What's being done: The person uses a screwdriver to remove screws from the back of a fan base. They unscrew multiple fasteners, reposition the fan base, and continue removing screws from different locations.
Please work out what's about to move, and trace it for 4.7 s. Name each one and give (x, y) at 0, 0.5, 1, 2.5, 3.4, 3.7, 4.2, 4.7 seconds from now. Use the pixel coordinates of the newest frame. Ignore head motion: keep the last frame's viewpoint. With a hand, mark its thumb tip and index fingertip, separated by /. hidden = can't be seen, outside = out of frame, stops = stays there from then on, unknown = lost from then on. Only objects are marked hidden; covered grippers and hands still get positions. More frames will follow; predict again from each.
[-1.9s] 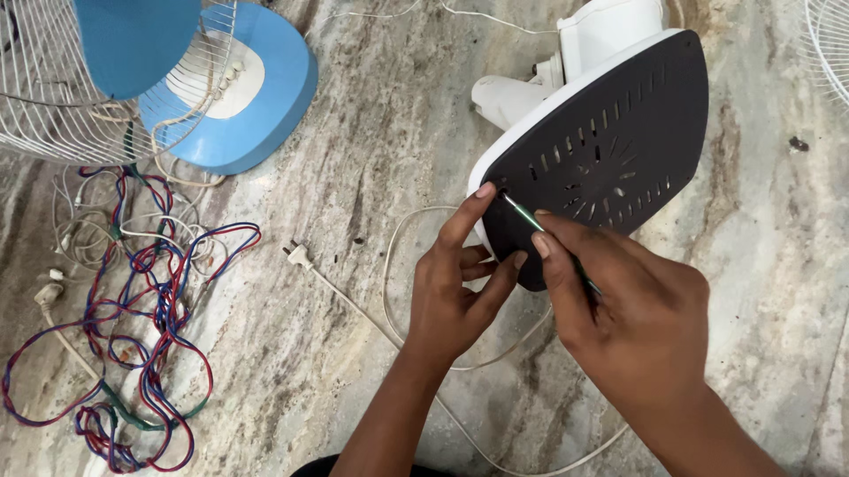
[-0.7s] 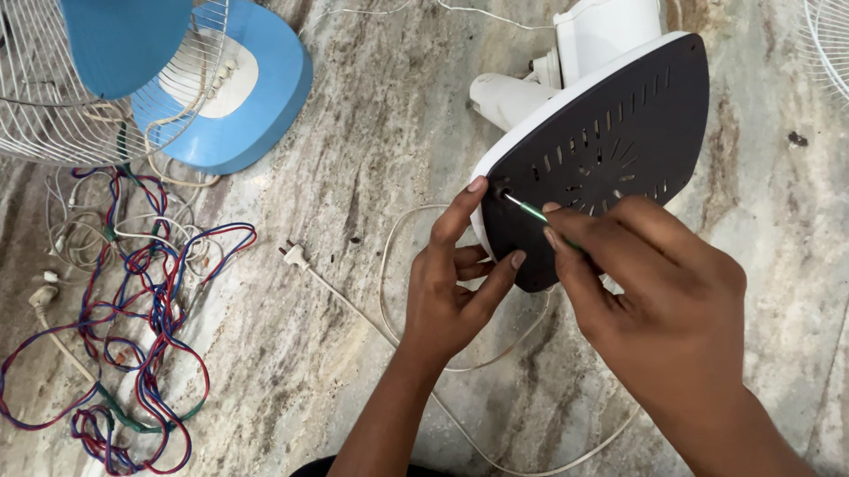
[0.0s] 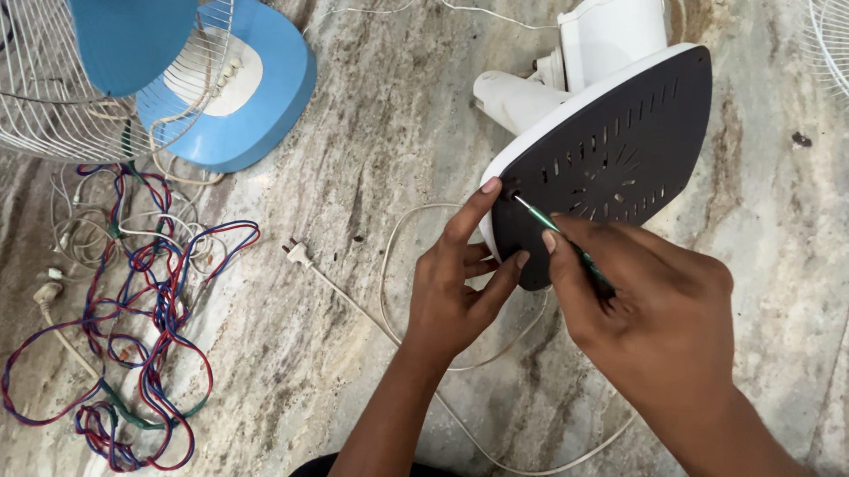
white fan body with black base plate: (605, 170) (606, 171) (605, 173) (590, 148) (604, 152) (604, 156) stops
green screwdriver: (564, 238) (570, 240) (566, 243) (573, 231) (560, 232) (561, 234) (532, 221) (557, 230)
black rubber foot with screw: (512, 193) (513, 193) (514, 195) (481, 178) (487, 176) (489, 180) stops
left hand: (524, 257)/(487, 183) (523, 256)/(489, 181) (523, 258)/(490, 183) (508, 248)/(464, 175) (512, 252)/(464, 177) (515, 256)/(470, 180) (516, 258)/(471, 182) (513, 255)/(453, 177)
right hand: (553, 238)/(561, 213) (557, 242)/(563, 231) (555, 242)/(564, 220) (553, 238)/(560, 206) (543, 234)/(553, 201) (541, 236)/(552, 202) (546, 250)/(543, 214) (548, 242)/(539, 213)

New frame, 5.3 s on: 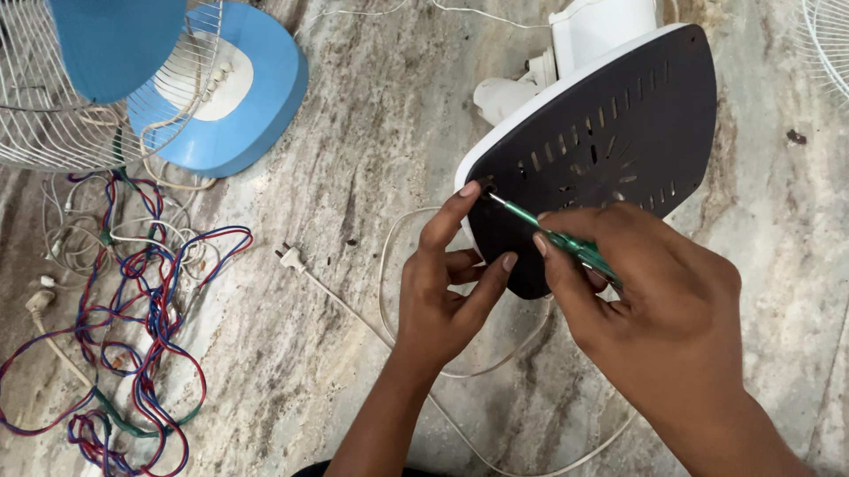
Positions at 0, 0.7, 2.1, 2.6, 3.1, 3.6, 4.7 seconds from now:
white fan body with black base plate: (596, 167) (600, 171) (491, 129) (440, 138) (427, 151) (434, 156) (445, 138)
green screwdriver: (554, 236) (549, 248) (607, 161) outside outside outside hidden
black rubber foot with screw: (487, 191) (494, 193) hidden (338, 192) (329, 205) (336, 210) (343, 198)
left hand: (508, 260)/(466, 190) (511, 263)/(471, 185) (422, 225)/(421, 197) (398, 236)/(398, 213) (393, 243)/(385, 216) (402, 246)/(393, 220) (403, 235)/(420, 227)
right hand: (544, 242)/(555, 218) (530, 251)/(539, 210) (607, 189)/(606, 173) (840, 237)/outside outside outside outside

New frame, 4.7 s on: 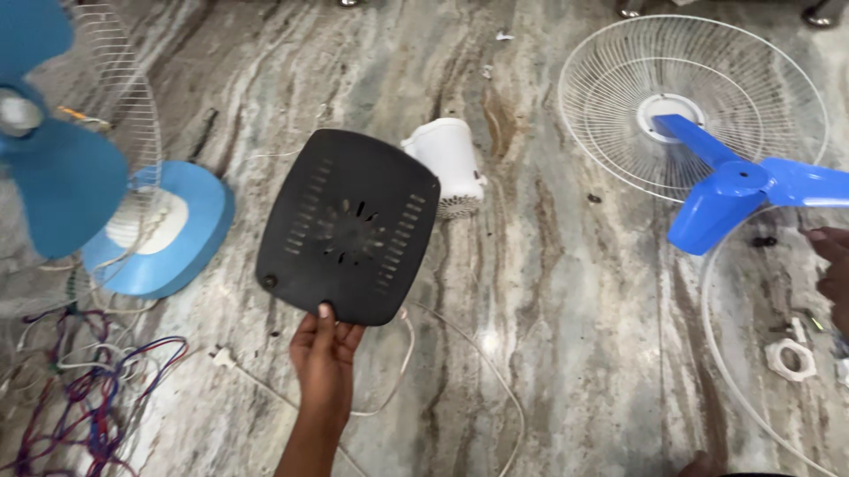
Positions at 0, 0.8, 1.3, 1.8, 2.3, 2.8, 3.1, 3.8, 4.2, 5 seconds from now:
white fan body with black base plate: (349, 228) (345, 216) (366, 209) (374, 208) (378, 210) (381, 210) (380, 209) (345, 198) (369, 209) (385, 213)
green screwdriver: hidden (463, 312) (450, 319) (454, 322) (451, 320) (435, 336) (429, 342) (430, 299) (415, 324) (411, 325)
black rubber foot with screw: (269, 281) (263, 271) (278, 258) (287, 246) (295, 241) (300, 240) (299, 239) (251, 236) (278, 225) (306, 216)
black rubber foot with screw: hidden (404, 307) (399, 307) (401, 308) (399, 310) (391, 313) (393, 310) (356, 298) (366, 307) (370, 308)
left hand: (321, 306)/(336, 298) (317, 296)/(335, 274) (334, 290)/(343, 272) (340, 289)/(347, 279) (344, 290)/(351, 282) (346, 289)/(352, 282) (346, 289)/(352, 281) (329, 285)/(318, 265) (341, 288)/(329, 261) (353, 289)/(335, 256)
right hand: (798, 227)/(797, 223) (412, 320)/(414, 301) (405, 316)/(406, 306) (410, 316)/(410, 303) (408, 318)/(409, 301) (403, 326)/(396, 309) (406, 327)/(394, 312) (430, 310)/(422, 290) (407, 332)/(399, 312) (411, 334)/(404, 316)

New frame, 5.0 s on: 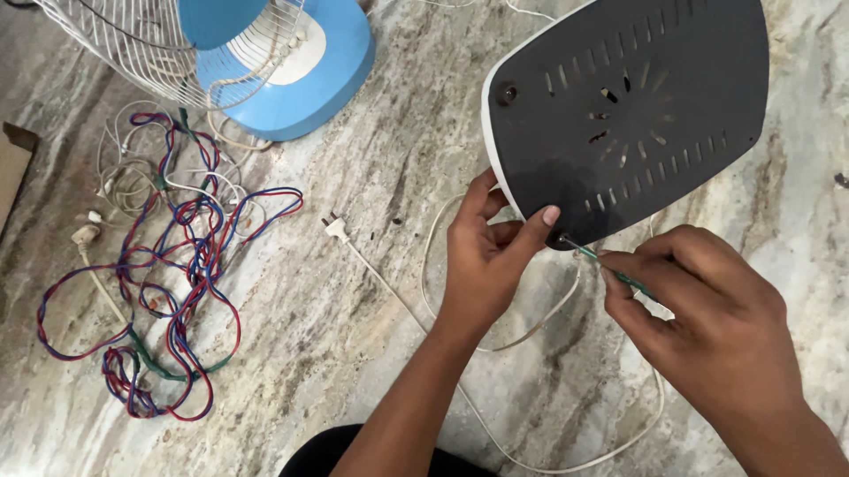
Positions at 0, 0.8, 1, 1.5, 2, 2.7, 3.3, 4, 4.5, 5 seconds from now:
white fan body with black base plate: (629, 114) (637, 129) (635, 130) stops
green screwdriver: (621, 276) (588, 258) (609, 279) (586, 265) (608, 278) (607, 279) (573, 262) (594, 272) (603, 280) (604, 278)
black rubber foot with screw: (507, 94) (534, 99) (531, 101) (524, 106) (532, 102) (528, 103) (525, 102) stops
right hand: (613, 286)/(615, 262) (604, 284)/(612, 270) (597, 288)/(613, 268) (594, 278)/(602, 268) stops

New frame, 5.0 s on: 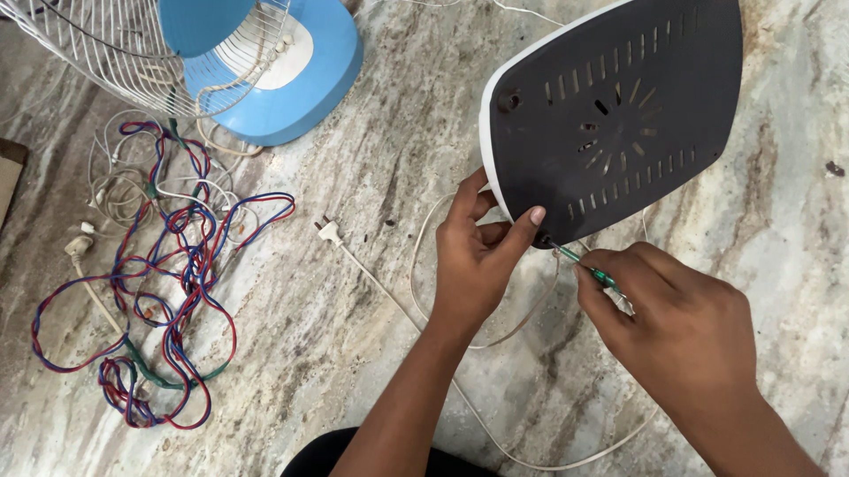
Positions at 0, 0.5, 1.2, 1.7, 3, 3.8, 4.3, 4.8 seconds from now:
green screwdriver: (597, 274) (598, 276) (597, 275) (592, 273) (591, 275) (595, 277) (576, 265) (594, 280)

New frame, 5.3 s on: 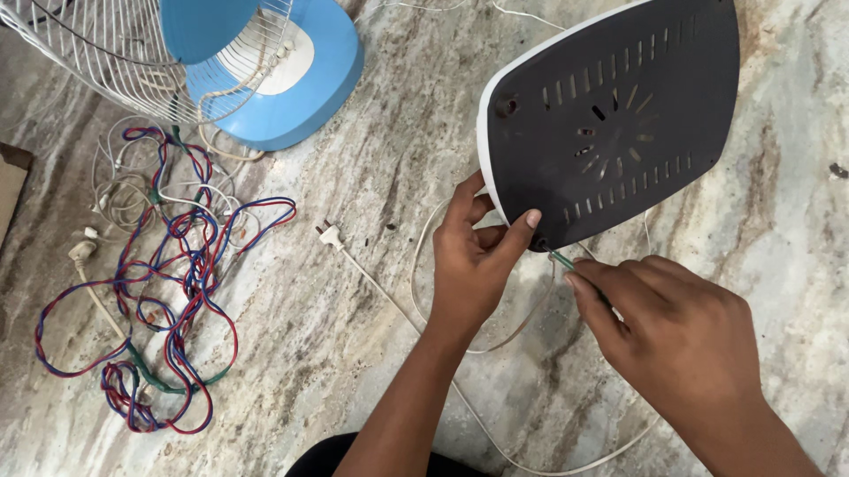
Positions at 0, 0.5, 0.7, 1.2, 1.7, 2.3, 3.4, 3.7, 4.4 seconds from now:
green screwdriver: (570, 265) (596, 282) (594, 284) (561, 257) (558, 259) (587, 280) (586, 276) (583, 276) (563, 256)
right hand: (578, 285)/(590, 277) (580, 285)/(590, 273) (578, 284)/(585, 272) (571, 288)/(580, 275) (583, 303)/(575, 271) (579, 286)/(592, 265) (588, 282)/(591, 277) (584, 280)/(589, 272) (582, 283)/(586, 272)

